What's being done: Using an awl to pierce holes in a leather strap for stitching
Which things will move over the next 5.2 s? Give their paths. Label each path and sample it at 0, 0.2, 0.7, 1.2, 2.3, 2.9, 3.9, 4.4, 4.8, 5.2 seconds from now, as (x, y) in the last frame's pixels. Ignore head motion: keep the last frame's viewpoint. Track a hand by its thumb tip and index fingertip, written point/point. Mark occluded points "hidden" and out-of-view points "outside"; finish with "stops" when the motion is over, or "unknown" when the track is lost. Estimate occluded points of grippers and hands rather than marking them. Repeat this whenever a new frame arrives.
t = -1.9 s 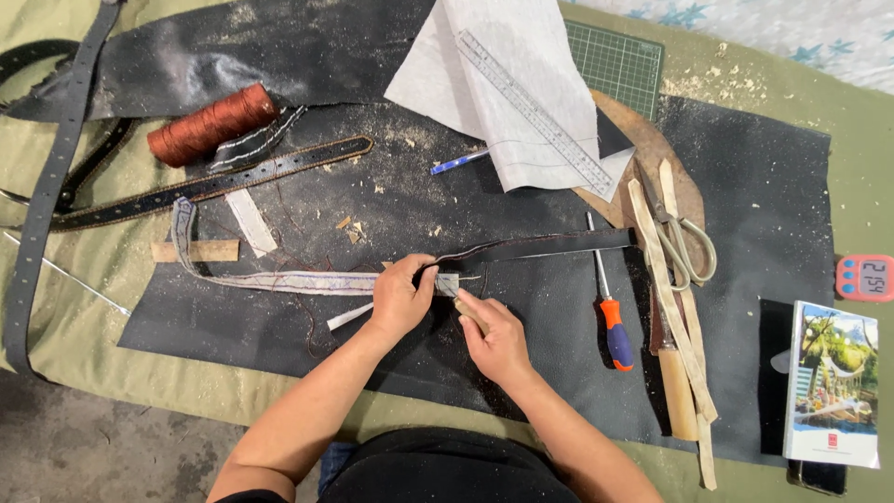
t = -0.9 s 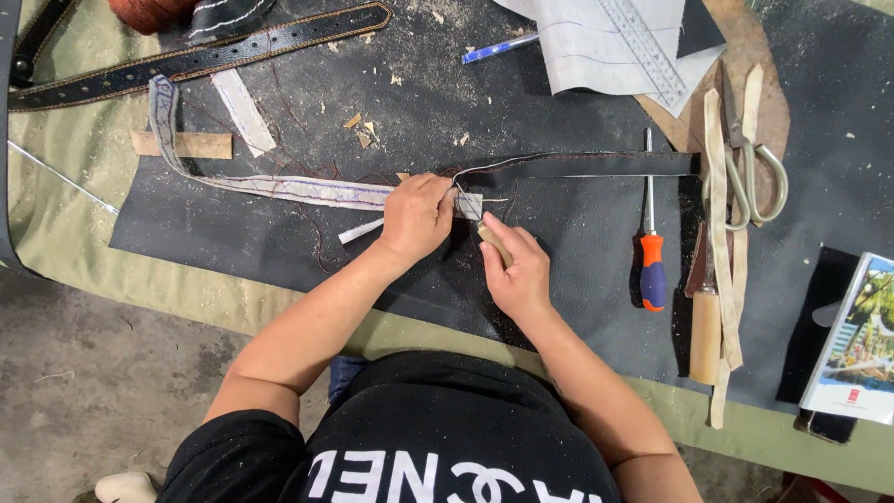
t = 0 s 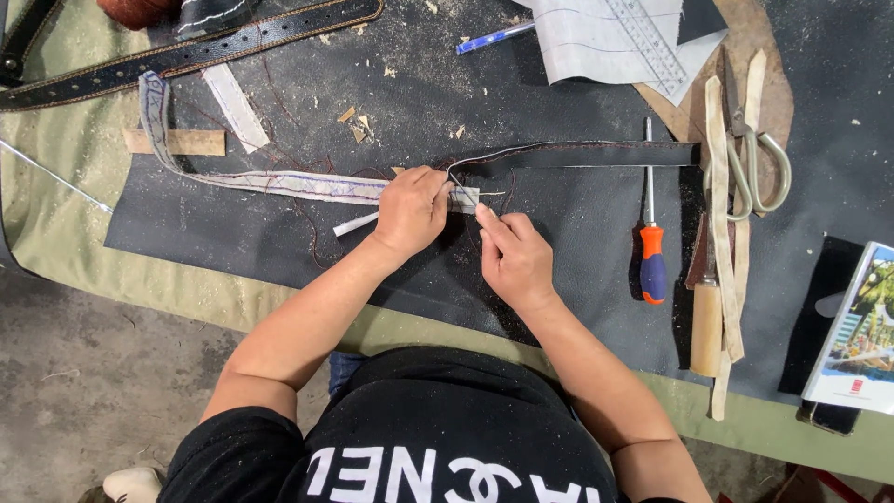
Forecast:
left hand: (448, 184)/(445, 185) (447, 183)/(443, 185) (448, 184)/(446, 187) (451, 180)/(452, 170) (438, 164)/(444, 163) (436, 166)/(442, 161) (443, 173)/(444, 168) (443, 174)/(442, 170) (441, 171)/(441, 165) (444, 171)/(441, 159)

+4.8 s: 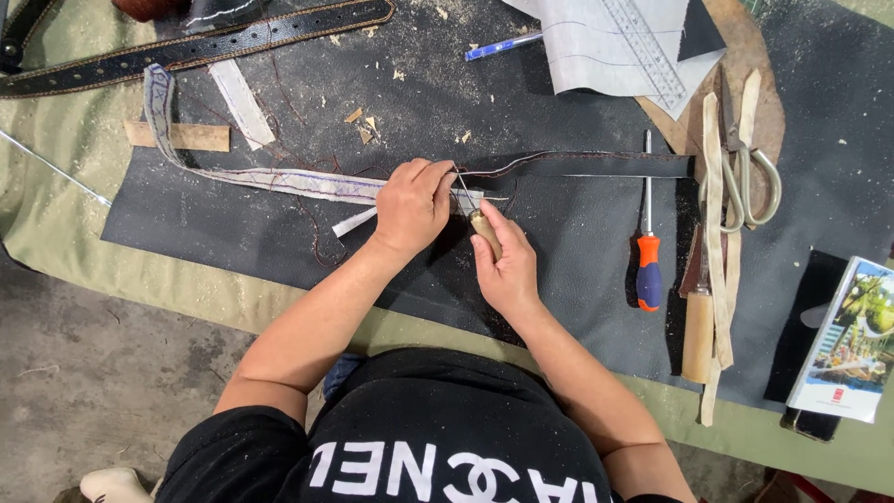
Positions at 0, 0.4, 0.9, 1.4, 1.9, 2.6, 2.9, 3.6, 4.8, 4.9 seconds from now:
wooden-handled awl: (481, 224) (481, 225) (481, 229) (477, 233) (477, 236) (488, 232) (480, 238) (488, 246) (497, 230) (498, 231)
black leather strap with stitched edge: (524, 163) (523, 164) (523, 166) (520, 171) (520, 169) (517, 171) (519, 171) (500, 147) stops
left hand: (450, 175)/(450, 169) (453, 176)/(451, 163) (453, 178)/(454, 173) (447, 178)/(450, 179) (445, 176)/(449, 180) (451, 181)/(450, 182) (443, 176)/(446, 180) (422, 160)/(426, 165) (441, 171)/(444, 176) (440, 171)/(445, 177)
right hand: (477, 237)/(483, 203) (476, 238)/(482, 205) (474, 240)/(480, 210) (473, 245)/(475, 213) (474, 248)/(474, 219) (490, 248)/(489, 214) (484, 250)/(478, 219) (487, 258)/(488, 225) (500, 242)/(500, 220) (499, 241)/(498, 219)

